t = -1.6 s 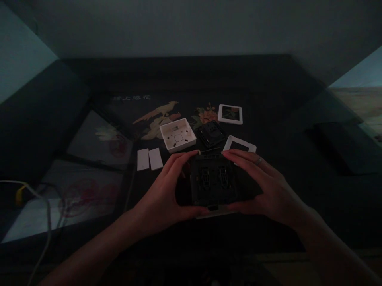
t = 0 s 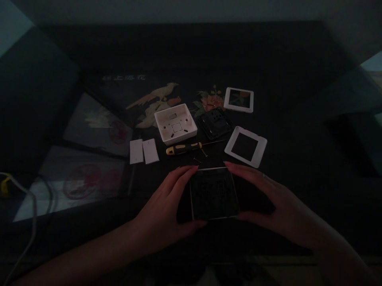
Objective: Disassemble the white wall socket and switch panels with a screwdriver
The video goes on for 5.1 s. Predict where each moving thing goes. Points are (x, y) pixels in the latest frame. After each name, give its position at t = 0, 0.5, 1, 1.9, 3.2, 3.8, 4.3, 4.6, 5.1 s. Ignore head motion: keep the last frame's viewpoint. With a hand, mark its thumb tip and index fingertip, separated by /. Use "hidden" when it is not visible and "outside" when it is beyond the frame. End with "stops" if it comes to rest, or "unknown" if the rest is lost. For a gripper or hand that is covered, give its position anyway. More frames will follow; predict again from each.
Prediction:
left hand: (198, 217)/(198, 168) (194, 213)/(199, 170) (195, 217)/(196, 168) (196, 221)/(198, 167) (198, 215)/(199, 169) (196, 218)/(199, 167) (196, 216)/(198, 168) (197, 215)/(198, 169) (194, 207)/(193, 163)
right hand: (233, 211)/(226, 170) (230, 215)/(223, 166) (229, 210)/(223, 167) (232, 216)/(224, 165) (230, 214)/(224, 167) (230, 213)/(224, 167) (230, 211)/(223, 166) (231, 212)/(224, 167) (238, 191)/(232, 162)

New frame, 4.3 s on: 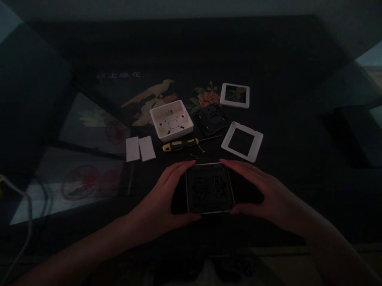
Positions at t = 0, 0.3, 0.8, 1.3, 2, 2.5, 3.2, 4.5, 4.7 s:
small metal screw: (193, 155) (193, 155) (193, 155) (197, 151) (203, 144) (229, 172) (229, 184) hidden hidden
left hand: (194, 211)/(194, 163) (194, 210)/(195, 164) (191, 202)/(189, 158) (198, 216)/(193, 163) (190, 196)/(196, 172) (199, 187)/(214, 178) (203, 197)/(209, 167) (204, 198)/(215, 169) (205, 197)/(215, 168)
right hand: (227, 205)/(220, 161) (228, 206)/(220, 162) (234, 184)/(228, 156) (199, 154)/(197, 152) (203, 149)/(204, 147) (234, 169)/(231, 165) (235, 183)/(230, 186) (230, 183)/(225, 186) (230, 183)/(225, 186)

